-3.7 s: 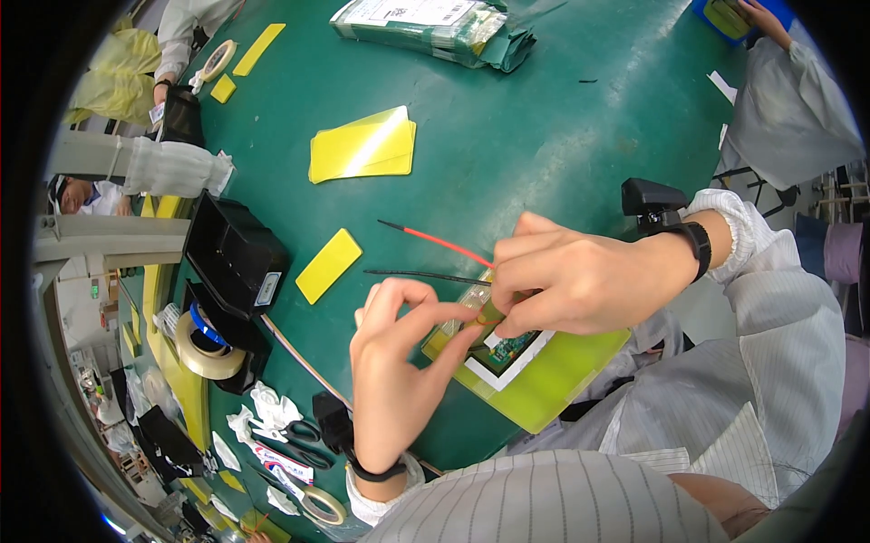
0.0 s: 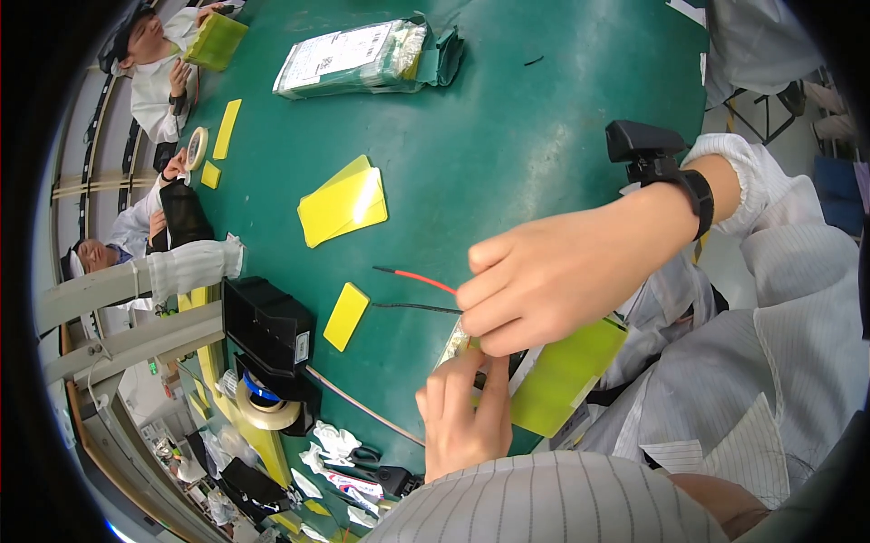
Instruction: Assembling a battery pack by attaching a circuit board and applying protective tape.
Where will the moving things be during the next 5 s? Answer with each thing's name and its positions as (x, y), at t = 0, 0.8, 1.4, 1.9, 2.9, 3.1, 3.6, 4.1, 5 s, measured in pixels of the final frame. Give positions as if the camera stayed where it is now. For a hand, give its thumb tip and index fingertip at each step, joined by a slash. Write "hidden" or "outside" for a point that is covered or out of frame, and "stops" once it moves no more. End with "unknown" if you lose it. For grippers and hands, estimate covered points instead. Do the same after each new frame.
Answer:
left hand: (492, 385)/(503, 347) (502, 380)/(506, 346) (505, 383)/(509, 339) (508, 384)/(510, 344) (510, 384)/(508, 341) (512, 386)/(510, 342) (505, 390)/(508, 344) (485, 410)/(487, 370) (485, 372)/(474, 364)

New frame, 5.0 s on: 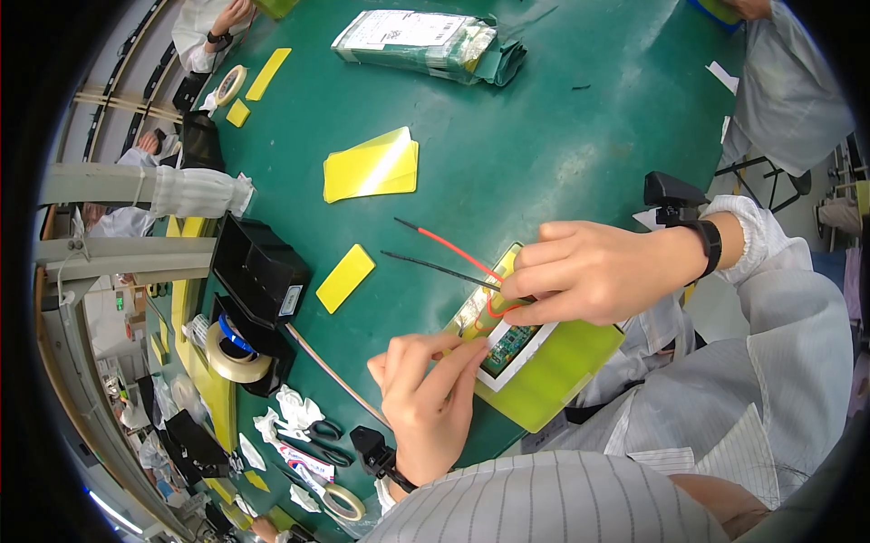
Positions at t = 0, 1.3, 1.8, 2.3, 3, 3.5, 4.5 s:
left hand: (481, 357)/(475, 345) (487, 345)/(473, 337) (450, 332)/(445, 332) (376, 353)/(404, 355) (450, 374)/(447, 345) (474, 378)/(448, 334) (411, 380)/(399, 381)
right hand: (548, 313)/(526, 315) (543, 323)/(528, 321) (545, 310)/(522, 316) (530, 337)/(501, 339) (541, 313)/(511, 326) (526, 297)/(503, 301) (528, 271)/(543, 255)

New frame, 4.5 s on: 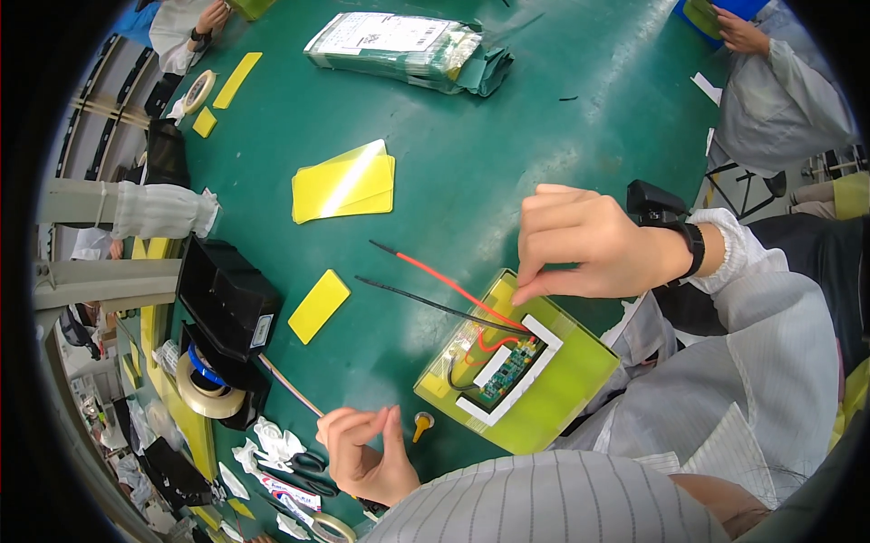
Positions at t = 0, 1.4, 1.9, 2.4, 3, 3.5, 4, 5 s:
left hand: (396, 410)/(385, 414) (357, 378)/(353, 377) stops
right hand: (520, 298)/(536, 281) (500, 362)/(495, 354) (491, 368)/(488, 357) (491, 364)/(493, 353) (496, 368)/(495, 358) (500, 357)/(496, 341) (492, 366)/(498, 349) (488, 359)/(489, 335)

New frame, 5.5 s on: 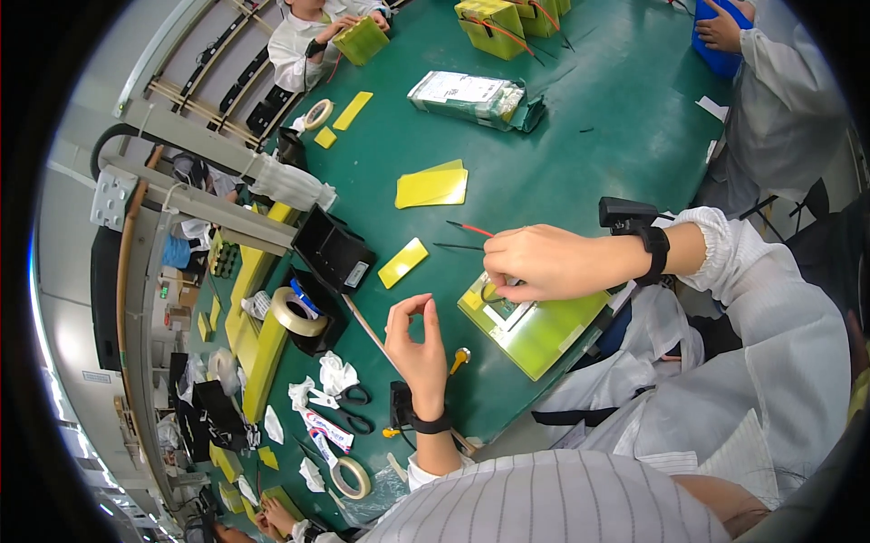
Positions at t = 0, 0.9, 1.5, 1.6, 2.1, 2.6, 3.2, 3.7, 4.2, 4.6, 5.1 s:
white U-shaped tape backing strip: (521, 311) (521, 311) (521, 311) (521, 311) (521, 311) (521, 311) (521, 311) (521, 311) (521, 311) (531, 300) (465, 317)
left hand: (430, 304)/(427, 300) (431, 303)/(428, 298) (432, 301)/(428, 298) (432, 302)/(427, 299) (479, 320)/(466, 314) (391, 367)/(387, 372) (453, 324)/(440, 305) (461, 318)/(453, 301) (459, 318)/(452, 303) (456, 316)/(450, 301) (479, 326)/(464, 313)
right hand: (506, 295)/(510, 281) (511, 287)/(507, 285) (521, 272)/(519, 269) (521, 271)/(517, 268) (482, 297)/(477, 291) (524, 269)/(516, 261) (543, 271)/(532, 259) (546, 273)/(537, 257) (552, 267)/(543, 254) (559, 264)/(559, 256) (477, 298)/(476, 281)

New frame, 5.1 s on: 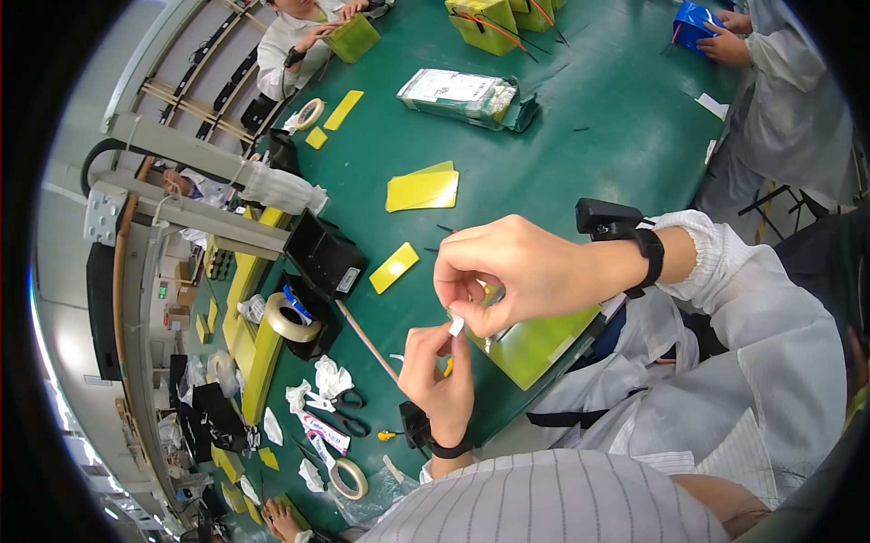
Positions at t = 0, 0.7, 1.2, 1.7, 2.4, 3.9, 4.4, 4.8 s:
white U-shaped tape backing strip: (457, 326) (386, 350) stops
small yellow insulation sheet: (394, 267) (394, 267) (398, 267) (392, 261) (473, 285) (523, 316) stops
left hand: (471, 335)/(455, 322) (366, 351)/(360, 361) (362, 350)/(362, 353) (362, 350)/(364, 351) (438, 325)/(409, 295) (517, 368)/(483, 333) stops
right hand: (466, 313)/(464, 297) (479, 187)/(478, 182) (405, 254)/(407, 237) (394, 245)/(401, 231) (488, 264)/(491, 252) (568, 305)/(529, 271) stops

